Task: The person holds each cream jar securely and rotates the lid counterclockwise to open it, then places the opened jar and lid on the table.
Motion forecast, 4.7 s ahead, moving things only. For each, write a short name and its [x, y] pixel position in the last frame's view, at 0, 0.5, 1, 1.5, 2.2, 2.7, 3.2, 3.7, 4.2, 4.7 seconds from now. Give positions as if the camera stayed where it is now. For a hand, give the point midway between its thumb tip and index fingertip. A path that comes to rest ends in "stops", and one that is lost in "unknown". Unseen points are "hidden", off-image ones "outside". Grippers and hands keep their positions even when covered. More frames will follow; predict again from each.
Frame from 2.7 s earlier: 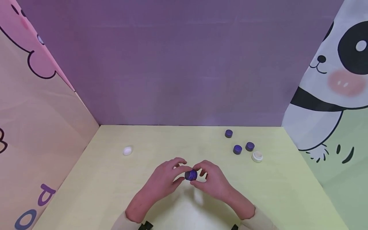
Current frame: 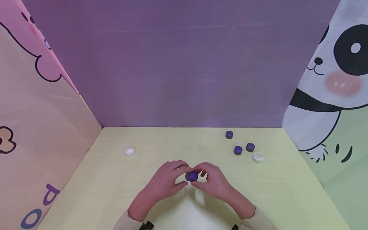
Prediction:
small purple cream jar: [194, 176] [192, 179] [192, 180] [191, 180] [191, 182] [193, 181] [197, 180] [199, 182] [202, 184] [205, 185]
purple jar lid with white liner: [189, 176] [187, 179] [183, 181] [177, 181] [173, 180] [152, 172] [136, 165] [125, 163] [118, 161] [119, 158]
left hand: [185, 176] [184, 178] [179, 179] [174, 180] [169, 180] [150, 172] [134, 166] [123, 163] [117, 160] [118, 157]
right hand: [187, 176] [186, 179] [186, 180] [186, 181] [186, 184] [187, 180] [190, 180] [192, 182] [195, 183] [198, 184]

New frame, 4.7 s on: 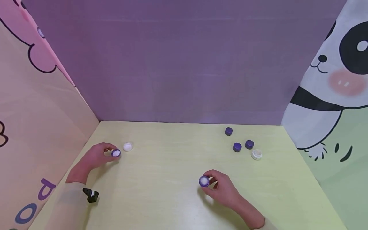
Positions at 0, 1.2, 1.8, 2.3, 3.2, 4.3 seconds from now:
small purple cream jar: [204, 182] [204, 181] [203, 181] [208, 176] [238, 166] [258, 162]
left hand: [115, 153] [117, 150] [118, 149] [119, 149] [132, 162] [148, 169]
right hand: [197, 181] [197, 182] [196, 181] [202, 175] [231, 165] [250, 161]

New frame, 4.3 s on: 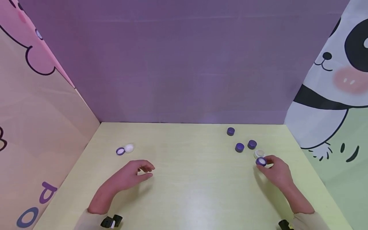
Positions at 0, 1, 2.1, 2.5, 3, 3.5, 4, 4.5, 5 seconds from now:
small purple cream jar: [261, 162] [269, 160] [266, 160] stops
left hand: [150, 171] [150, 176] [148, 179] [148, 179] [148, 178] [154, 172] [165, 169] [172, 167] [171, 168]
right hand: [253, 161] [262, 161] [259, 160] [259, 160] [254, 152] [242, 149] [235, 152] [233, 151] [231, 148]

